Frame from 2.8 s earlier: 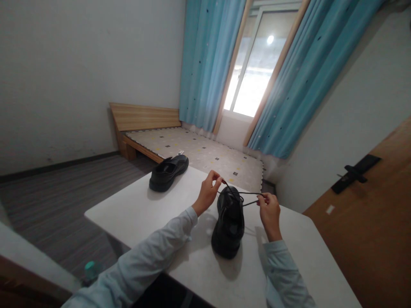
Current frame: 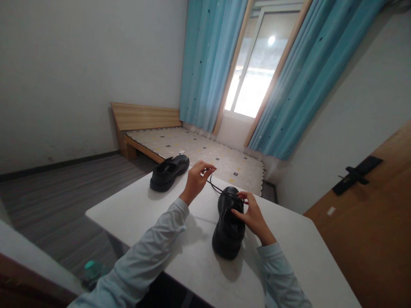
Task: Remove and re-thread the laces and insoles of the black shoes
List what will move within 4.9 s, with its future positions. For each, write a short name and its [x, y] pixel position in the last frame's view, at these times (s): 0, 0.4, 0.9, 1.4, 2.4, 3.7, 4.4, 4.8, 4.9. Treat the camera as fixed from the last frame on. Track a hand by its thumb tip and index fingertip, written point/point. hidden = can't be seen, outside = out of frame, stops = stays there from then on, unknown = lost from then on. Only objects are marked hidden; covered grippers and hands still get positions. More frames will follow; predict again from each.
black shoelace: [220, 190] [220, 191] [221, 191] [223, 192] [213, 186] [244, 198] [244, 198] [247, 192] [246, 190]
left hand: [215, 169]/[216, 171] [216, 170]/[217, 171] [217, 172]/[217, 173] [218, 174]/[219, 175] [242, 206]/[240, 205] [239, 210]/[236, 205] [238, 210]/[237, 198] [238, 210]/[239, 205] [238, 209]/[239, 205]
right hand: [233, 209]/[238, 196] [234, 210]/[239, 195] [234, 211]/[238, 195] [233, 210]/[237, 195] [242, 197]/[244, 203] [249, 200]/[248, 197] [253, 201]/[253, 201] [261, 194]/[263, 197] [252, 201]/[255, 200]

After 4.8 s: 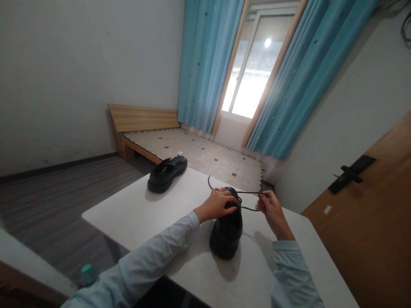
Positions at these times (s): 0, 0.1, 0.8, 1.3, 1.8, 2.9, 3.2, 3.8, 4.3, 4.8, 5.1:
black shoelace: [245, 192] [244, 191] [242, 203] [241, 203] [240, 203] [241, 203] [235, 196] [221, 190] [214, 188] stops
left hand: [236, 210]/[237, 205] [236, 209]/[237, 205] [236, 208]/[237, 205] [235, 207]/[237, 203] [236, 208]/[238, 203] [235, 199]/[235, 199] [229, 187]/[229, 190] [206, 167]/[205, 170] [195, 159]/[194, 163] [182, 156]/[184, 161] [196, 160]/[196, 163]
right hand: [259, 194]/[261, 196] [250, 201]/[253, 200] [244, 206]/[244, 209] [245, 205]/[244, 208] [241, 204]/[241, 209] [237, 213]/[239, 194] [235, 214]/[236, 194] [236, 215]/[238, 195] [237, 215]/[240, 194] stops

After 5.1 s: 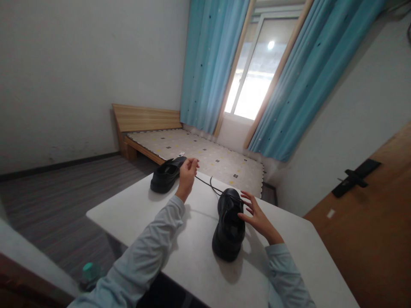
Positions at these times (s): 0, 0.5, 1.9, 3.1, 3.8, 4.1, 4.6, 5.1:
black shoelace: [214, 188] [226, 199] [229, 198] [246, 199] [243, 201] [241, 202] [211, 185] [241, 200]
left hand: [198, 160]/[198, 163] [224, 197]/[224, 195] [229, 195]/[226, 194] [233, 212]/[234, 193] [236, 210]/[238, 200] [236, 210]/[238, 206] [236, 210]/[235, 206] [237, 205]/[236, 204]
right hand: [238, 214]/[242, 194] [233, 207]/[230, 203] [233, 204]/[230, 205] [290, 195]/[287, 197] [251, 201]/[250, 198] [241, 205]/[241, 200] [234, 207]/[235, 201] [233, 215]/[236, 195]

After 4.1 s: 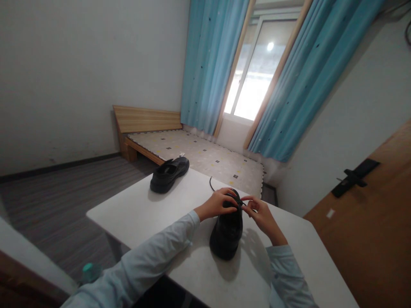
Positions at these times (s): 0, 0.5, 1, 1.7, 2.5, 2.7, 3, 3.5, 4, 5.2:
black shoelace: [241, 203] [212, 186] [241, 201] [230, 200] [228, 206] [227, 209] [227, 208] [225, 206] stops
left hand: [236, 210]/[238, 207] [237, 210]/[235, 207] [237, 206]/[236, 205] [226, 182]/[224, 185] [226, 201]/[222, 205] [226, 204]/[223, 208] [226, 205]/[224, 210] [217, 192]/[217, 194] [218, 197]/[220, 197] [216, 198]/[214, 194]
right hand: [241, 206]/[241, 201] [235, 208]/[236, 202] [234, 216]/[237, 196] stops

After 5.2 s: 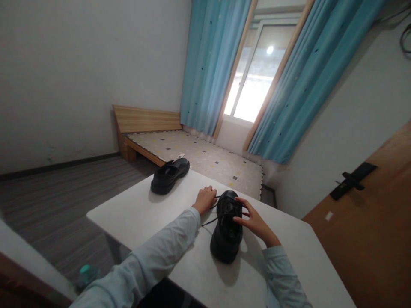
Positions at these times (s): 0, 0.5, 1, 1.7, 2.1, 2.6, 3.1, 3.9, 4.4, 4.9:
black shoelace: [224, 206] [223, 205] [225, 205] [226, 205] [226, 202] [226, 201] [232, 196] [231, 197] [232, 198] [233, 201]
left hand: [216, 199]/[215, 196] [218, 187]/[219, 184] [225, 186]/[227, 186] [225, 186]/[227, 183] [220, 177]/[221, 174] [216, 173]/[217, 169] [218, 173]/[221, 173] [216, 181]/[218, 180] [219, 179]/[219, 178] [227, 188]/[227, 186]
right hand: [234, 218]/[235, 199] [236, 215]/[237, 198] [246, 202]/[244, 195] [252, 201]/[249, 196] [249, 202]/[247, 198] [244, 205]/[243, 201] [245, 205]/[244, 205] [250, 202]/[251, 203] [251, 203]/[252, 203] [248, 203]/[249, 199]

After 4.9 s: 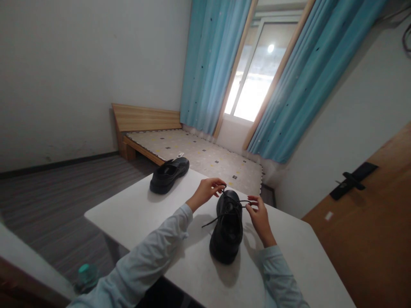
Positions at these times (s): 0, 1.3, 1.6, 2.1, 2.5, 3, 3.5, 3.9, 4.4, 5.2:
black shoelace: [231, 201] [230, 203] [230, 203] [229, 203] [229, 203] [227, 204] [227, 203] [228, 203] [235, 201] [255, 202]
left hand: [225, 187]/[226, 186] [221, 194]/[227, 194] [221, 197]/[227, 195] [223, 200]/[227, 195] [225, 202]/[227, 197] [225, 203]/[227, 197] [226, 203]/[227, 197] [228, 202]/[228, 195] [223, 193]/[223, 188] [235, 210]/[236, 197]
right hand: [247, 203]/[248, 199] [240, 202]/[233, 202] [239, 201]/[232, 201] [239, 200]/[231, 201] [236, 198]/[231, 201] [229, 203]/[227, 200] [226, 202]/[228, 203] [228, 202]/[228, 202] [246, 195]/[247, 198] [297, 203]/[299, 206]

